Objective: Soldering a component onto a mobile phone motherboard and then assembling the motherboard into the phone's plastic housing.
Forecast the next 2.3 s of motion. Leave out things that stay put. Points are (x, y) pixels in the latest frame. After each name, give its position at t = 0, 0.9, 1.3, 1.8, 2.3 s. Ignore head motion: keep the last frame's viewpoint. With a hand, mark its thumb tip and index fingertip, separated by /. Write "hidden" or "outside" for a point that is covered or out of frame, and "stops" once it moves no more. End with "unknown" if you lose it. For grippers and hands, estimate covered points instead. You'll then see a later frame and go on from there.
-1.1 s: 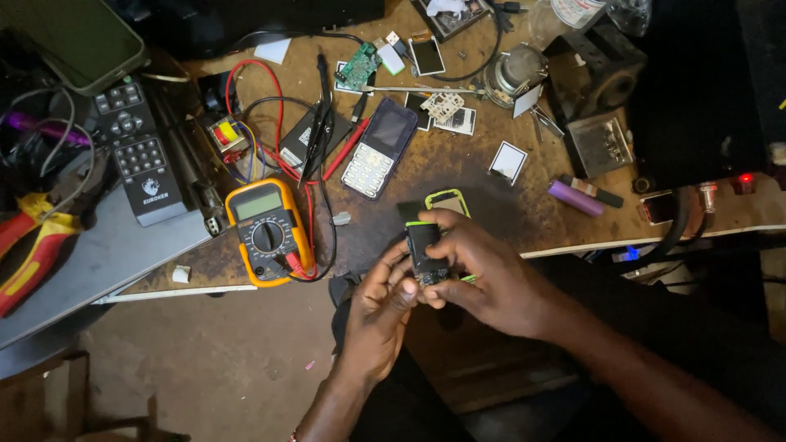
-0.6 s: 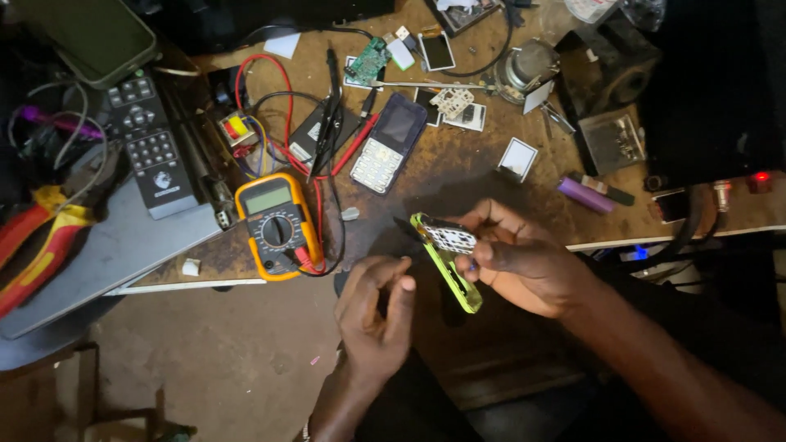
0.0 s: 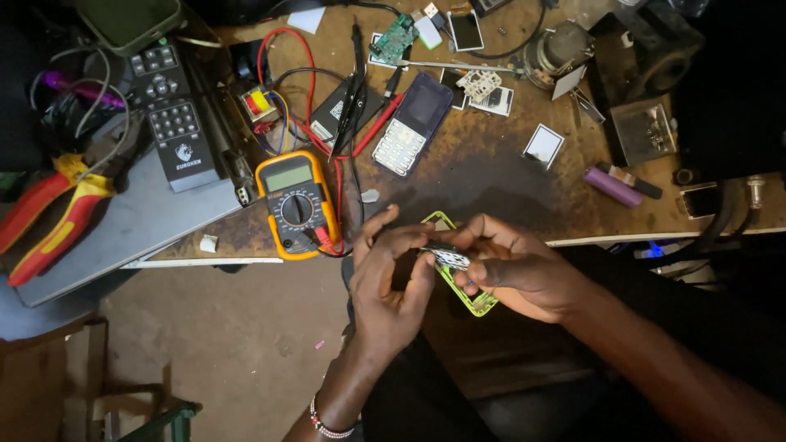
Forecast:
left hand: (429, 252)/(424, 243) (438, 252)/(447, 236) stops

